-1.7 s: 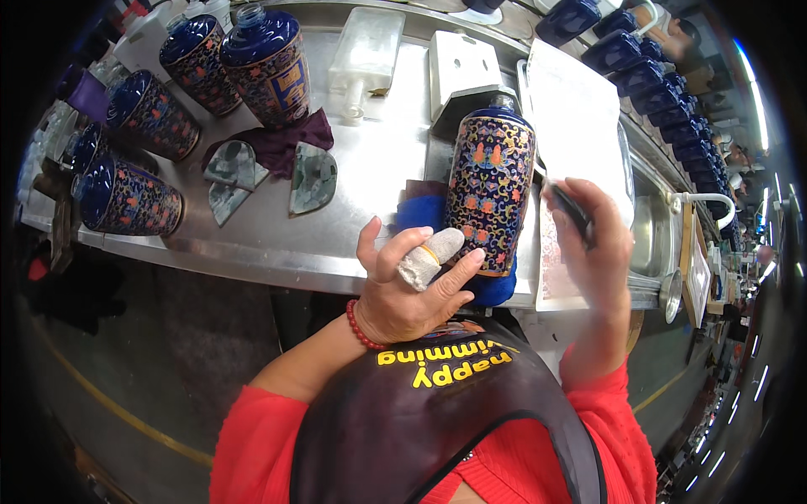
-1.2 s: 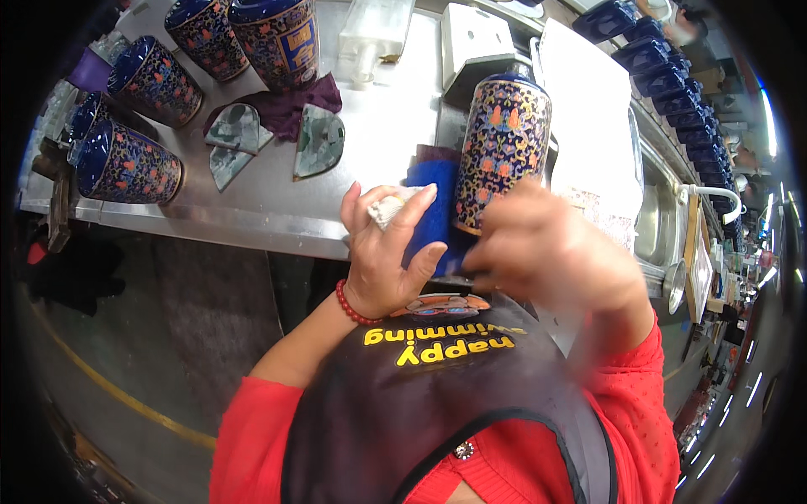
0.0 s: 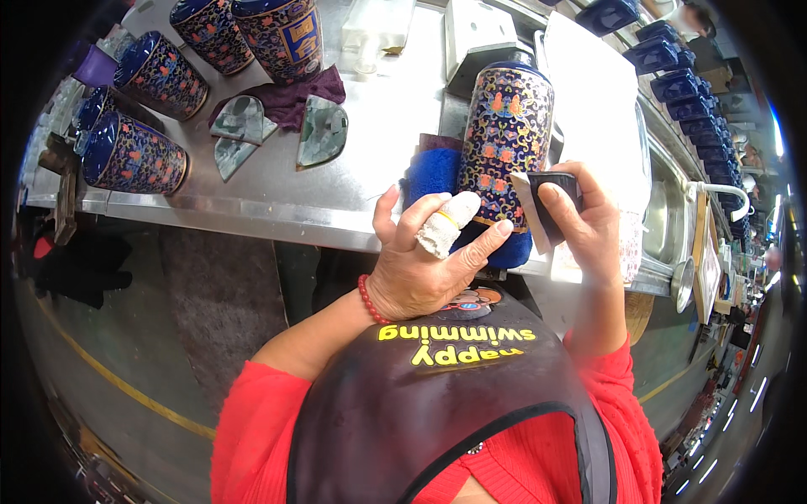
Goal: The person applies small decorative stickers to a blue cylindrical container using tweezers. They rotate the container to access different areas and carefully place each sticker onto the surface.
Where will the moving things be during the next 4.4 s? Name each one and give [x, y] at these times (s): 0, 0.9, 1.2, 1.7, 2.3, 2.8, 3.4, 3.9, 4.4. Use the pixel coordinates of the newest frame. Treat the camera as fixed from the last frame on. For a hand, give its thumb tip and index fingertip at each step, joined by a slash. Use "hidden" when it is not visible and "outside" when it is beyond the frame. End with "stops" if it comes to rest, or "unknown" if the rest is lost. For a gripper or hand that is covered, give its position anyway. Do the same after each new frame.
blue bottle with floral decal: [506, 145] [506, 142] [504, 153] [508, 144] [505, 145] [505, 145] [511, 145] [509, 145] [523, 143]
black squeegee with pale edge: [546, 204] [544, 182] [556, 174] [575, 160] hidden hidden hidden hidden hidden
left hand: [474, 259]/[499, 228] [470, 264]/[484, 227] [464, 249]/[458, 195] [474, 246]/[485, 194] [464, 243]/[487, 217] [472, 247]/[488, 204] [475, 241]/[482, 190] [471, 241]/[481, 192] [493, 237]/[487, 150]
right hand: [539, 189]/[541, 179] [533, 188]/[538, 177] [488, 124]/[480, 103] [553, 177]/[560, 161] [536, 232]/[520, 205] [525, 246]/[521, 212] [504, 254]/[507, 221] [505, 251]/[505, 219] [516, 229]/[532, 181]

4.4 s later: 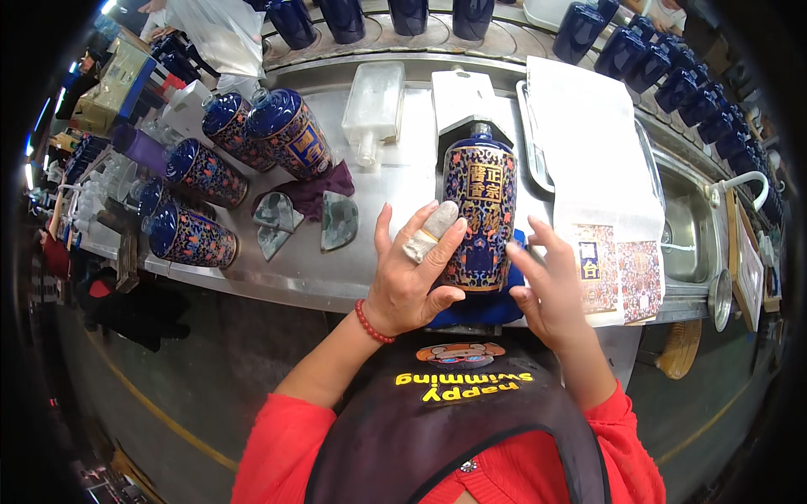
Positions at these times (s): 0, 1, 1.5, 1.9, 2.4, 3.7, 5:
left hand: [468, 298]/[461, 222] [482, 216]/[477, 157] [482, 210]/[484, 157] [483, 212]/[484, 155] [481, 222]/[481, 158] [466, 281]/[485, 243] [452, 299]/[472, 280]
right hand: [504, 287]/[507, 242] [503, 224]/[507, 168] [503, 226]/[507, 168] [493, 251]/[505, 165] [496, 267]/[505, 173] [523, 276]/[530, 234] [497, 289]/[504, 248]

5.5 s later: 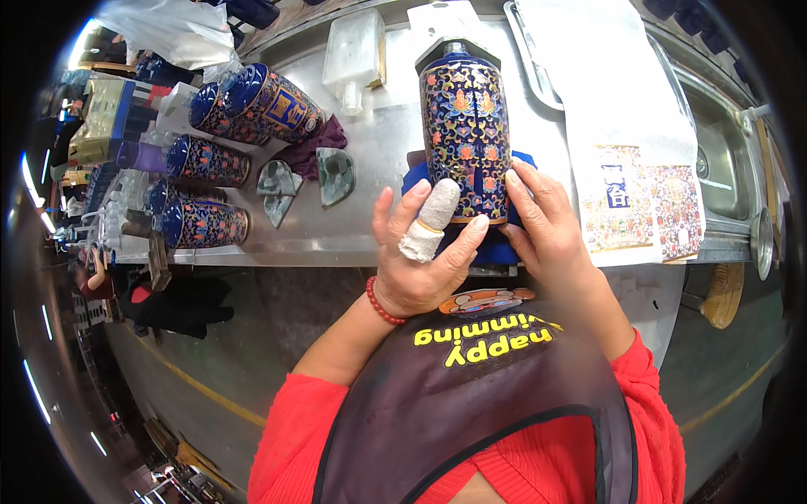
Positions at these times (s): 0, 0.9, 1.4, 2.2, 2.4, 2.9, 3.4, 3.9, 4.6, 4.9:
left hand: [463, 246]/[480, 223] [475, 249]/[455, 185] [478, 251]/[458, 180] [484, 191]/[448, 101] [495, 180]/[458, 92] [493, 136]/[464, 71] [482, 140]/[457, 78] [466, 125]/[457, 74] [466, 123]/[457, 73] [478, 161]/[456, 97]
right hand: [512, 224]/[505, 176] [511, 226]/[505, 178] [510, 227]/[506, 180] [509, 232]/[506, 180] [508, 237]/[510, 179] [514, 207]/[517, 149] [517, 202]/[524, 145] [495, 156]/[501, 90] [485, 152]/[489, 84] [486, 173]/[485, 102]

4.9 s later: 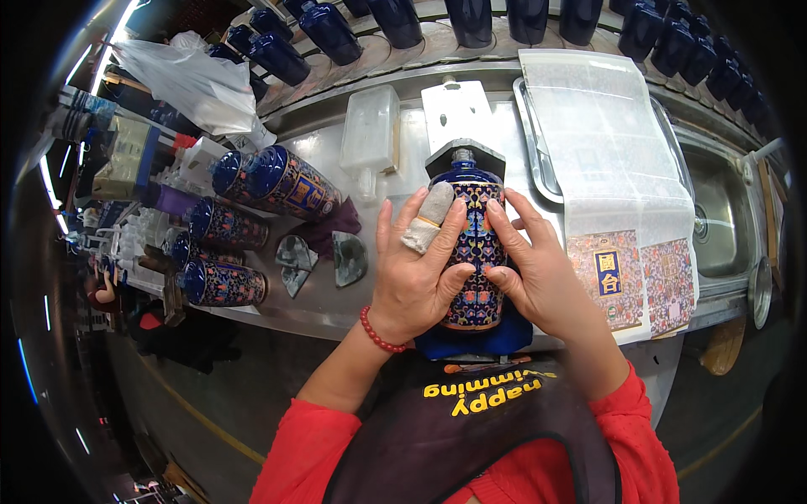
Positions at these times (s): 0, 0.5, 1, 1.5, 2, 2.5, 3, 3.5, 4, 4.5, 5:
black squeegee with pale edge: hidden hidden hidden hidden hidden hidden hidden [497, 267] [532, 232] [543, 258] hidden
left hand: [476, 270]/[461, 205] [478, 295]/[461, 212] [486, 319]/[463, 228] [482, 314]/[450, 219] [489, 310]/[459, 220] [489, 301]/[466, 213] [491, 337]/[490, 244] [465, 307]/[448, 220] [478, 325]/[475, 238] [479, 327]/[467, 243] [482, 334]/[459, 250]
right hand: [484, 275]/[487, 209] [485, 285]/[489, 216] [486, 307]/[488, 239] [487, 297]/[495, 228] [480, 295]/[491, 222] [483, 293]/[497, 220] [490, 291]/[504, 223] [510, 278]/[498, 268] [517, 237]/[521, 222] [522, 270]/[529, 253] [531, 262]/[519, 230]

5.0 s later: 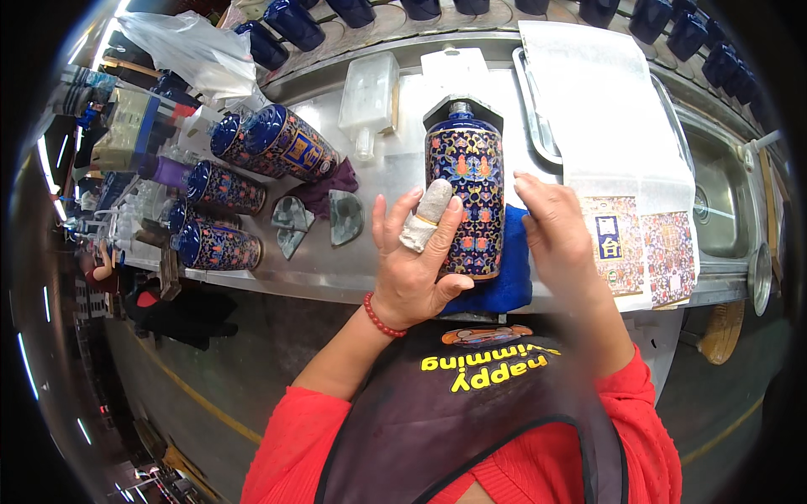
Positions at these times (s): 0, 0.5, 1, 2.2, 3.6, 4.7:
left hand: [480, 287]/[457, 202] [487, 290]/[463, 205] [466, 283]/[453, 206] [467, 314]/[459, 263] [457, 303]/[462, 276] [472, 292]/[479, 260]
right hand: [530, 218]/[517, 181] [510, 244]/[488, 202] [516, 253]/[489, 216] [523, 264]/[506, 224] [514, 283]/[515, 269] [517, 287]/[515, 264]

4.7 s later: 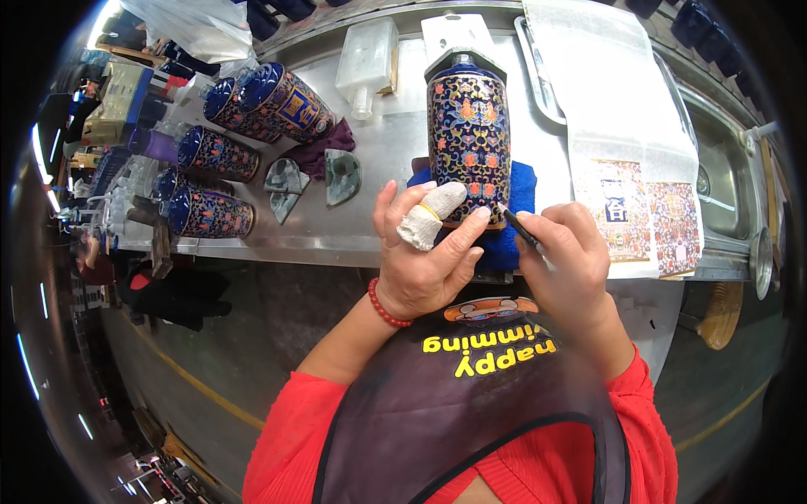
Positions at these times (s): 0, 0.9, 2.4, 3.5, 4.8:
left hand: [476, 249]/[484, 213] [464, 254]/[471, 225] [473, 258]/[457, 207] [455, 241]/[464, 221] [458, 242]/[471, 228]
right hand: [524, 244]/[524, 214] [522, 238]/[524, 212] [535, 214]/[532, 198] [521, 212]/[519, 198] unknown

